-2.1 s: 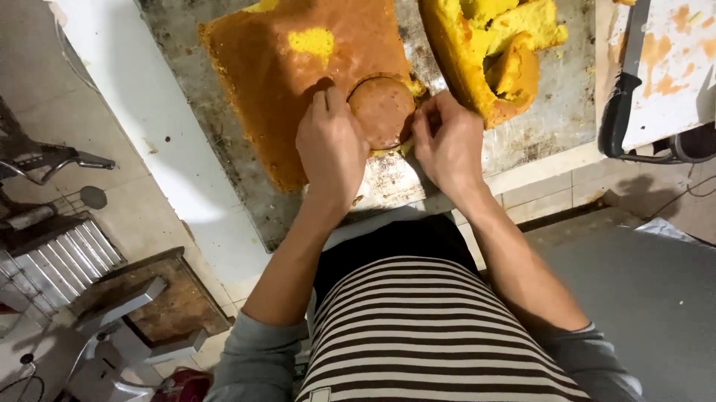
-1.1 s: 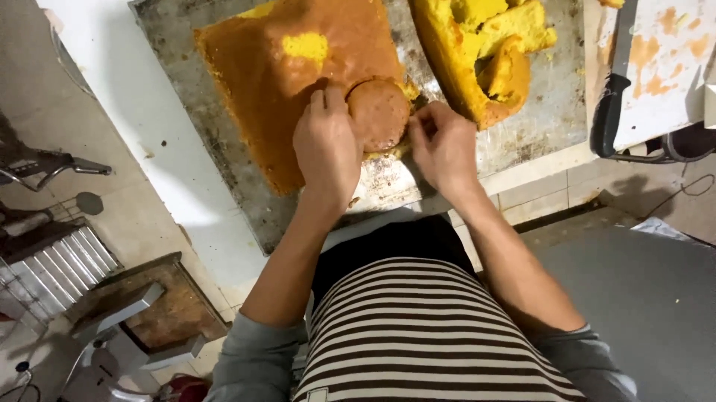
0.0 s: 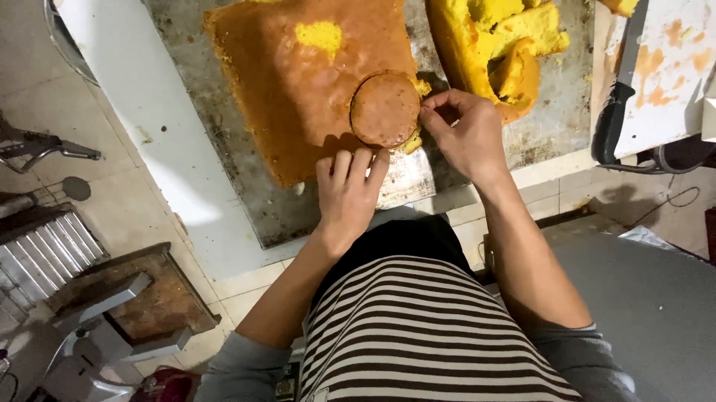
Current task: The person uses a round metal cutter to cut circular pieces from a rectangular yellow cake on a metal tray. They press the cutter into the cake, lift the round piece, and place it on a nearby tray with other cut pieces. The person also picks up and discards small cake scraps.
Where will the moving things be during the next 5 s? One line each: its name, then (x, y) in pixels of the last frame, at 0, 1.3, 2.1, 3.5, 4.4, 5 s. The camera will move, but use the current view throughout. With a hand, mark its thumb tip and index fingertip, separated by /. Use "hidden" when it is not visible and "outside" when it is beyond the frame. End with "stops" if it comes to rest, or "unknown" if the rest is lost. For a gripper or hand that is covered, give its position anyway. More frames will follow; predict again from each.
round metal ring cutter: (385, 109) (384, 110) (382, 110) (377, 112) (395, 119) (430, 130)
round cake piece with a fully brown top: (385, 108) (385, 108) (385, 108) (380, 111) (397, 118) (434, 129)
left hand: (368, 155)/(383, 158) (344, 112)/(343, 113) (342, 110)/(340, 104) (344, 129)/(339, 103) (355, 106)/(356, 100) (416, 106)/(405, 90)
right hand: (422, 110)/(422, 108) (423, 115)/(420, 115) (418, 118)/(417, 120) (416, 115)/(416, 115) (429, 132)/(426, 135) (478, 150)/(463, 144)

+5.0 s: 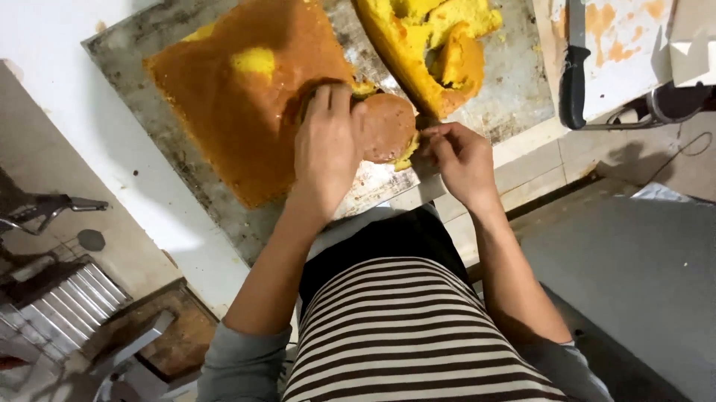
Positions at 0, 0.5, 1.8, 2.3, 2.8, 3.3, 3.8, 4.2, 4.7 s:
round metal ring cutter: (384, 128) (386, 128) (413, 157) (419, 151) (415, 162) (433, 177) (431, 180) (424, 167) (420, 163)
round cake piece with a fully brown top: (384, 127) (391, 130) (426, 161) (430, 151) (427, 162) (437, 181) (433, 185) (432, 169) (425, 165)
wedge-shaped yellow cake scrap: (406, 156) (412, 152) (482, 143) stops
left hand: (362, 108)/(350, 96) (364, 152)/(411, 96) (369, 122)/(421, 112) (380, 102)/(409, 106) (382, 119)/(402, 126) (391, 126)/(419, 136) (386, 131)/(419, 138) (384, 122)/(413, 130) (371, 120)/(406, 123)
right hand: (435, 139)/(421, 136) (390, 164)/(412, 134) (430, 204)/(451, 176) (403, 201)/(414, 177) (400, 209)/(409, 177) (412, 224)/(456, 154) (420, 221)/(462, 146) (407, 207)/(457, 160) (407, 206)/(450, 150)

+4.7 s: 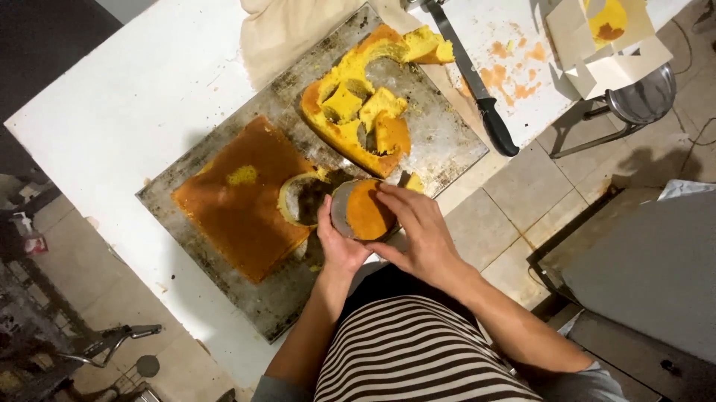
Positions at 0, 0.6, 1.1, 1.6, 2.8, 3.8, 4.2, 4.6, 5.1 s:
round metal ring cutter: (365, 210) (378, 221) (382, 221) (442, 175) (443, 143) stops
round cake piece with a fully brown top: (369, 210) (379, 224) (384, 224) (368, 216) (372, 197) (389, 179) (393, 171) (433, 166) (415, 193)
left hand: (325, 189)/(354, 185) (343, 201)/(372, 196) (346, 191)/(373, 190) (331, 192)/(366, 186) (393, 254)/(386, 184) (400, 248)/(402, 182) (406, 235)/(405, 166) (448, 214)/(418, 133) (430, 238)/(399, 160)
right hand: (364, 244)/(377, 194) (378, 256)/(373, 188) (383, 256)/(385, 191) (433, 210)/(495, 127) (454, 208)/(386, 181) (444, 211)/(453, 206) (511, 186)/(501, 187) (538, 196)/(500, 143) (492, 179)/(436, 169)

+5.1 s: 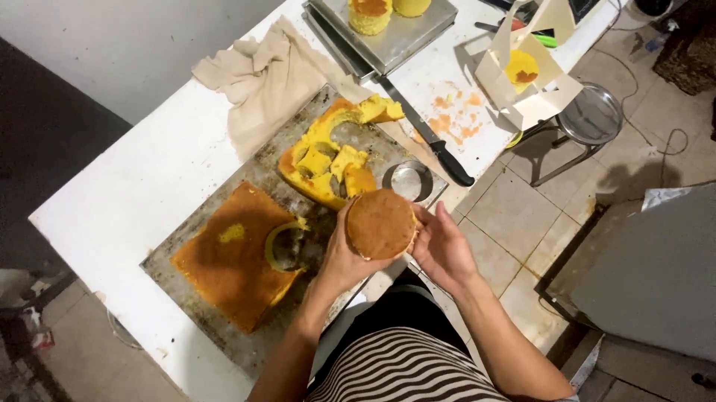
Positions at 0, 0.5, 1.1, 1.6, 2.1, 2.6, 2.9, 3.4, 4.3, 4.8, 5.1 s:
round cake piece with a fully brown top: (380, 224) (399, 238) (433, 217) (468, 145) (476, 112) (420, 61) outside outside outside outside outside
left hand: (398, 261)/(360, 198) (416, 269)/(382, 216) (444, 241)/(416, 186) (450, 124)/(433, 131) (491, 140)/(471, 71) (441, 77)/(403, 52) outside outside (385, 18)/outside outside outside
right hand: (443, 203)/(400, 203) (423, 224)/(401, 230) (455, 204)/(438, 203) (490, 120)/(467, 129) (479, 94)/(452, 108) (461, 43)/(428, 66) (463, 41)/(431, 67) (471, 45)/(440, 62) (461, 38)/(434, 55) (461, 56)/(436, 71) (464, 56)/(438, 71)

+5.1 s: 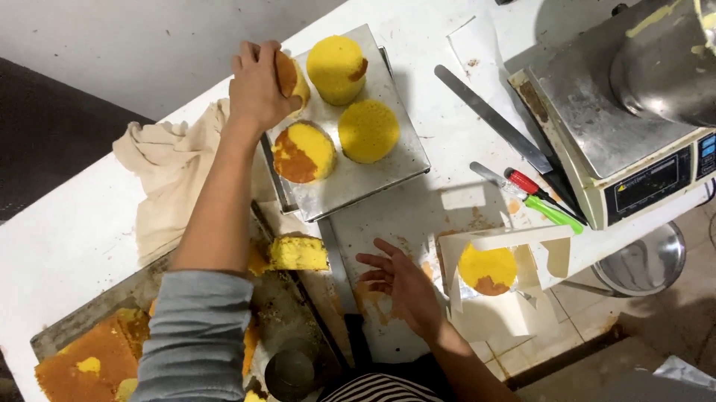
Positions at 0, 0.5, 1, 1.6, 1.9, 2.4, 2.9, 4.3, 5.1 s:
round cake piece with a fully brown top: (288, 80) (297, 91) (296, 91) (301, 99) (293, 96) (279, 90) stops
wedge-shaped yellow cake scrap: outside outside outside outside outside outside outside (247, 398) outside
left hand: (302, 104)/(278, 50) (303, 92)/(289, 60) (288, 88)/(282, 54) (306, 70)/(296, 41) (313, 70)/(299, 43) (184, 54)/(205, 22) (181, 290)/(172, 260) outside/(236, 393) outside
right hand: (399, 253)/(376, 241) (395, 253)/(373, 242) (404, 258)/(379, 243) (406, 258)/(383, 244) (399, 257)/(377, 244) (399, 266)/(381, 250) (373, 321)/(366, 288) (323, 363)/(344, 333) outside

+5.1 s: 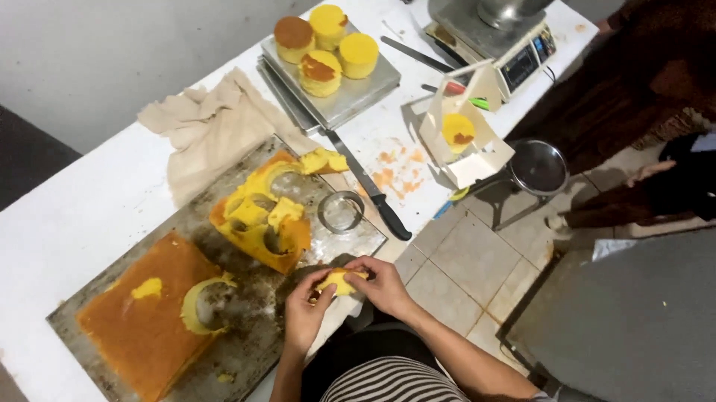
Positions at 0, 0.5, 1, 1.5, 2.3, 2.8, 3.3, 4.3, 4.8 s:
wedge-shaped yellow cake scrap: (340, 280) (335, 288) (321, 274) (329, 260) stops
left hand: (334, 286)/(331, 271) (330, 285)/(329, 279) (319, 278)/(312, 270) (320, 301)/(317, 291) (309, 295)/(310, 293) (315, 299)/(313, 293) (306, 305)/(308, 299) (335, 286)/(332, 273) (248, 248)/(245, 234)
right hand: (346, 276)/(345, 270) (349, 280)/(346, 276) (362, 267)/(362, 256) (361, 276)/(360, 263) outside unknown

